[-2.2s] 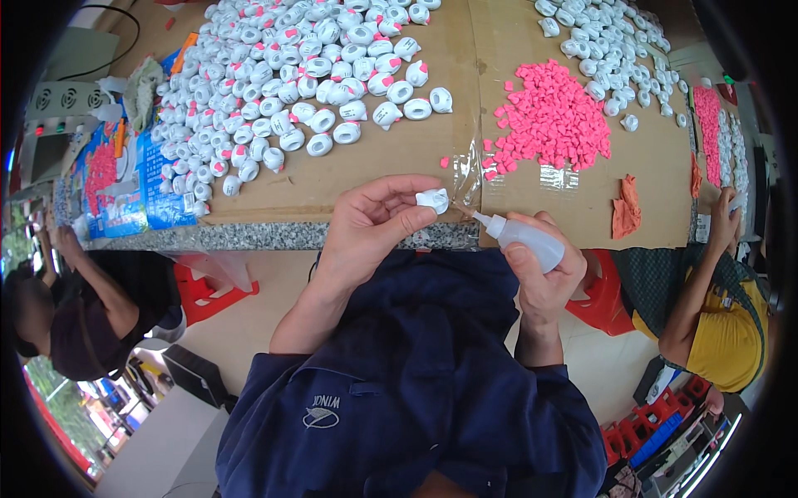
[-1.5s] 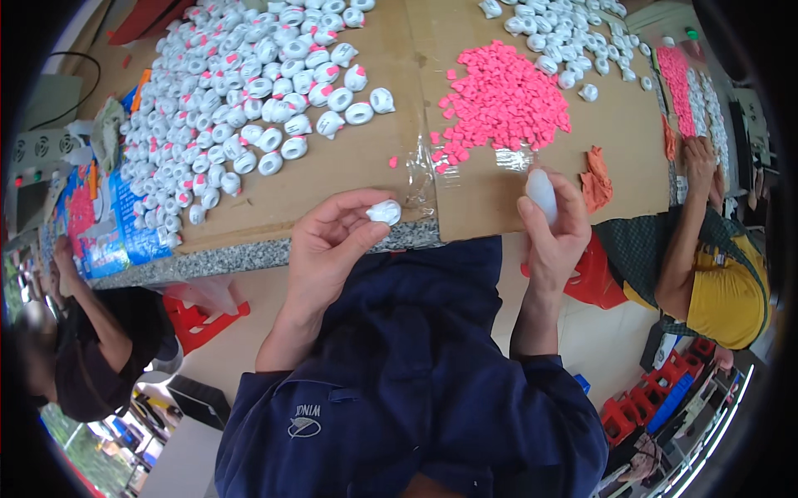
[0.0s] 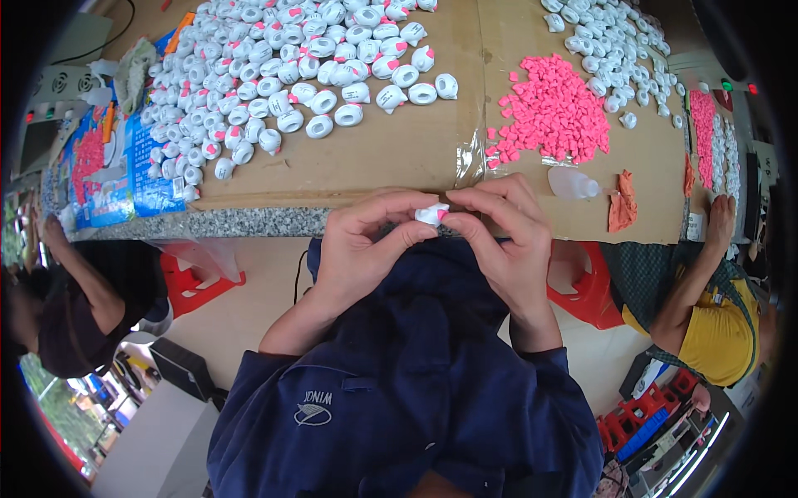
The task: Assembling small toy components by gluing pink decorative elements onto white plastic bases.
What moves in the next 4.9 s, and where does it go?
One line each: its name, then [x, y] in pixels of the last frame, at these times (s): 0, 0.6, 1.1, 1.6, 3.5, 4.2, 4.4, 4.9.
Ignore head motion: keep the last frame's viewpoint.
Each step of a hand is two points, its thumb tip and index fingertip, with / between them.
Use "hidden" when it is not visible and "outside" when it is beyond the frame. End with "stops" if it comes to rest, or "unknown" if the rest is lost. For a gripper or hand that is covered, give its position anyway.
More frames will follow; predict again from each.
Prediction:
translucent glue bottle: [571, 183] [571, 183] [571, 183] [576, 187] [570, 206] [577, 186] stops
white plastic toy base: [446, 86] [446, 86] [446, 86] hidden [440, 184] [449, 197] [448, 201] [466, 211]
small pink piece: hidden hidden hidden hidden hidden [492, 164] [490, 165] [475, 215]
left hand: [427, 228]/[431, 198] [435, 235]/[443, 214] [371, 87]/[374, 49] [450, 125]/[466, 100] [434, 201]/[438, 166] [441, 214]/[447, 179] [442, 217]/[448, 179] [459, 220]/[468, 197]
right hand: [455, 217]/[456, 199] [454, 225]/[458, 215] [518, 231]/[520, 219] [560, 198]/[591, 180] [548, 217]/[570, 188] [515, 178]/[515, 170] [505, 174]/[504, 166] [486, 214]/[488, 203]

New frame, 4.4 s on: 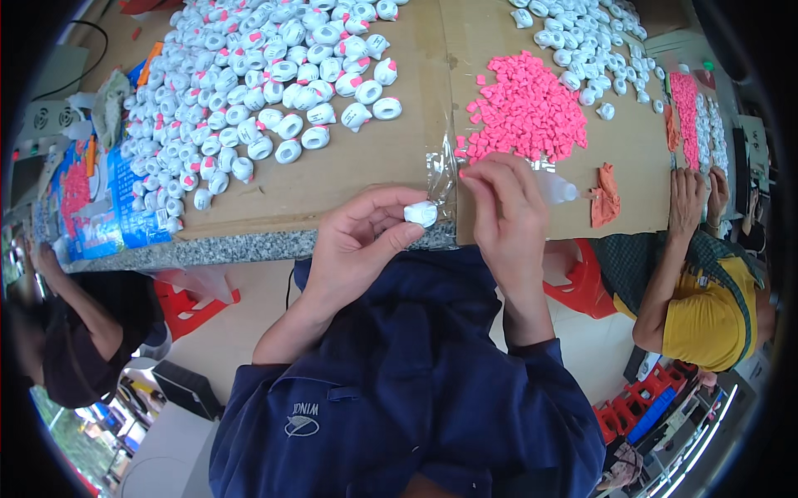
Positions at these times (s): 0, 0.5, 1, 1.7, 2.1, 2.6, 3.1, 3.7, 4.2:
white plastic toy base: [421, 214] [440, 222] [438, 229] [320, 113] [344, 95] [376, 75] [433, 194] [450, 237] [448, 224]
small pink piece: [463, 173] [450, 225] [448, 229] [332, 111] [361, 128] [399, 152] [440, 180] [450, 200] [457, 215]
left hand: [417, 230]/[420, 192] [435, 232]/[442, 208] [431, 236]/[440, 218] [324, 133]/[318, 107] [350, 69]/[324, 48] [375, 94]/[367, 61] [424, 216]/[424, 173] [434, 242]/[445, 223] [435, 242]/[440, 202]
right hand: [479, 181]/[476, 173] [461, 223]/[463, 212] [456, 226]/[462, 221] [475, 229]/[476, 216] [570, 223]/[568, 215] [567, 242]/[577, 228] [468, 232]/[493, 199] [452, 251]/[463, 221] [445, 239]/[467, 217]

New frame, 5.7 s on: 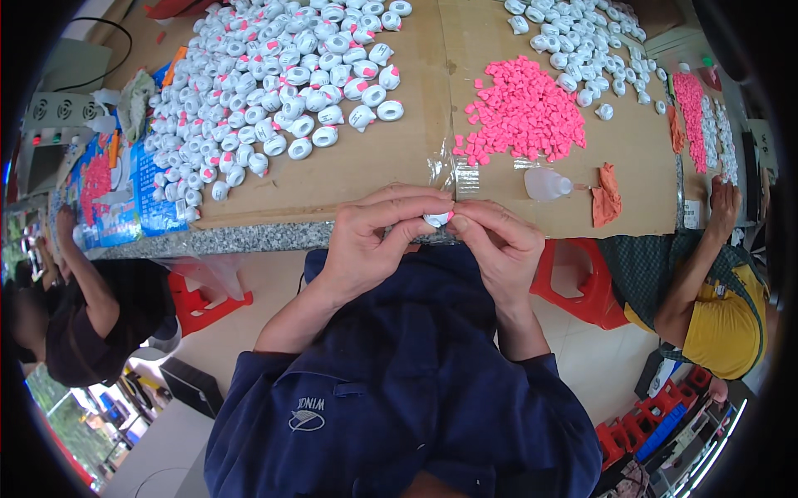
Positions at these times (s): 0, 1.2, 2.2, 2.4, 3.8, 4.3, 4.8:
translucent glue bottle: [546, 184] [546, 184] [546, 184] [552, 189] [569, 190] [573, 188] [546, 207]
small pink piece: [449, 217] [427, 217] hidden hidden hidden hidden hidden
left hand: [423, 220]/[446, 202] [429, 225]/[435, 198] [514, 202]/[526, 164] [545, 207]/[558, 168] [546, 42]/[535, 20] [530, 46]/[534, 31] [441, 156]/[445, 133]
right hand: [458, 223]/[456, 208] [446, 224]/[449, 207] [603, 200]/[609, 189] [610, 206]/[615, 188] [556, 195]/[564, 172] [558, 191]/[565, 170] [532, 214]/[539, 184]

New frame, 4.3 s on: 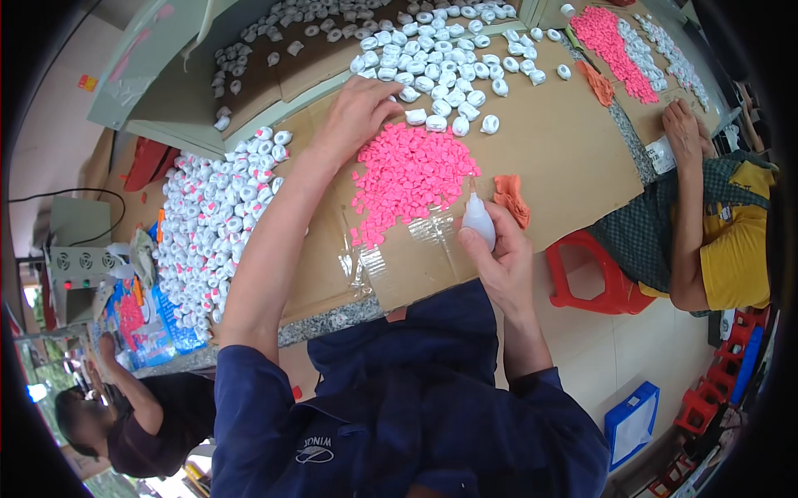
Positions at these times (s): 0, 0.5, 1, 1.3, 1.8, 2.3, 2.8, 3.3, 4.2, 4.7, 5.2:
translucent glue bottle: [478, 223] [448, 256] [414, 285] [404, 292] [402, 303] [395, 307] [397, 304] [393, 305] [401, 248] stops
white plastic toy base: hidden [340, 245] [331, 277] [327, 283] [340, 284] [338, 288] [337, 287] [337, 287] [348, 299] [344, 298] [363, 301]
small pink piece: hidden hidden hidden hidden hidden hidden hidden hidden hidden [367, 256] [370, 302]
left hand: [400, 105]/[399, 87] [346, 250]/[342, 231] [323, 283]/[322, 258] [314, 291]/[322, 263] [339, 299]/[335, 265] [341, 300]/[333, 269] [341, 300]/[333, 269] [342, 300]/[334, 268] [347, 310]/[343, 286] [344, 310]/[341, 286] [361, 309]/[362, 288]
right hand: [464, 233]/[470, 207] [440, 267]/[443, 235] [410, 296]/[420, 259] [399, 304]/[412, 263] [394, 320]/[409, 275] [391, 317]/[401, 280] [393, 315]/[405, 277] [394, 316]/[405, 279] [434, 269]/[447, 256] [377, 258]/[372, 251] [378, 300]/[377, 289]

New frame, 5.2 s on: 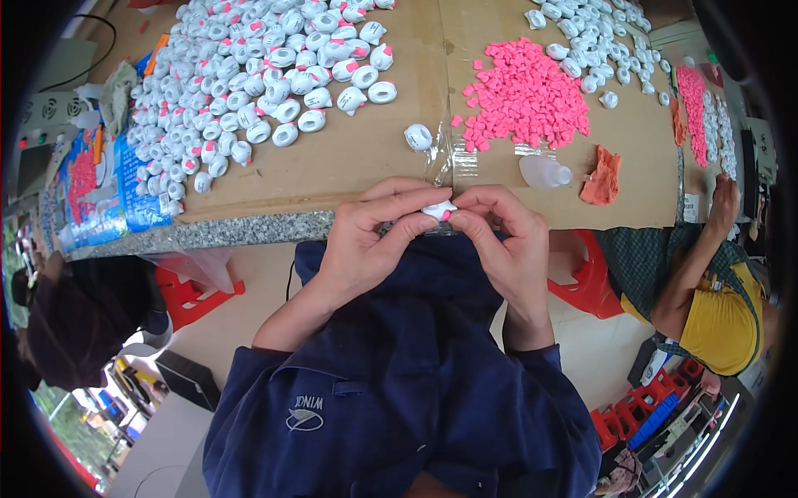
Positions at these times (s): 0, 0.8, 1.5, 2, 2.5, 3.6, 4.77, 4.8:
translucent glue bottle: [542, 172] [542, 172] [542, 172] [540, 201] [512, 229] [556, 186] [553, 171] [553, 171]
white plastic toy base: [418, 137] [418, 137] [418, 137] [410, 167] [406, 173] [407, 182] [438, 197] [437, 197]
left hand: [431, 219]/[445, 194] [425, 220]/[438, 198] [386, 140]/[392, 105] [407, 183]/[404, 146] [395, 182]/[404, 152] [396, 192]/[406, 161] [430, 206]/[435, 177] [430, 206]/[435, 177]
right hand: [458, 215]/[459, 202] [446, 209]/[452, 203] [542, 222]/[556, 211] [524, 212]/[547, 179] [482, 241]/[501, 202] [536, 188]/[560, 167] [463, 195]/[467, 190] [462, 197]/[465, 191]

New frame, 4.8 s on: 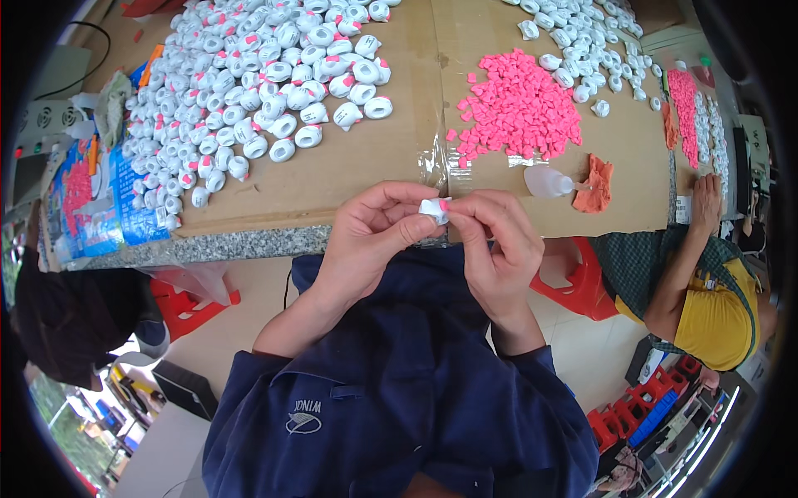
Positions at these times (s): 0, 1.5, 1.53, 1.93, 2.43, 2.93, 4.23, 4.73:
handful of white plastic toy bases: hidden hidden hidden hidden hidden hidden [462, 88] [445, 94]
left hand: [426, 219]/[431, 190] [409, 146]/[417, 109] [422, 159]/[431, 121] [481, 139]/[485, 119] outside outside [473, 101]/[459, 60] [455, 114]/[428, 54]
right hand: [458, 210]/[461, 204] [533, 214]/[560, 205] [533, 207]/[561, 197] [524, 183]/[548, 171] [525, 184]/[543, 175] [514, 203]/[534, 189] [531, 176]/[548, 173] [529, 177]/[546, 169]

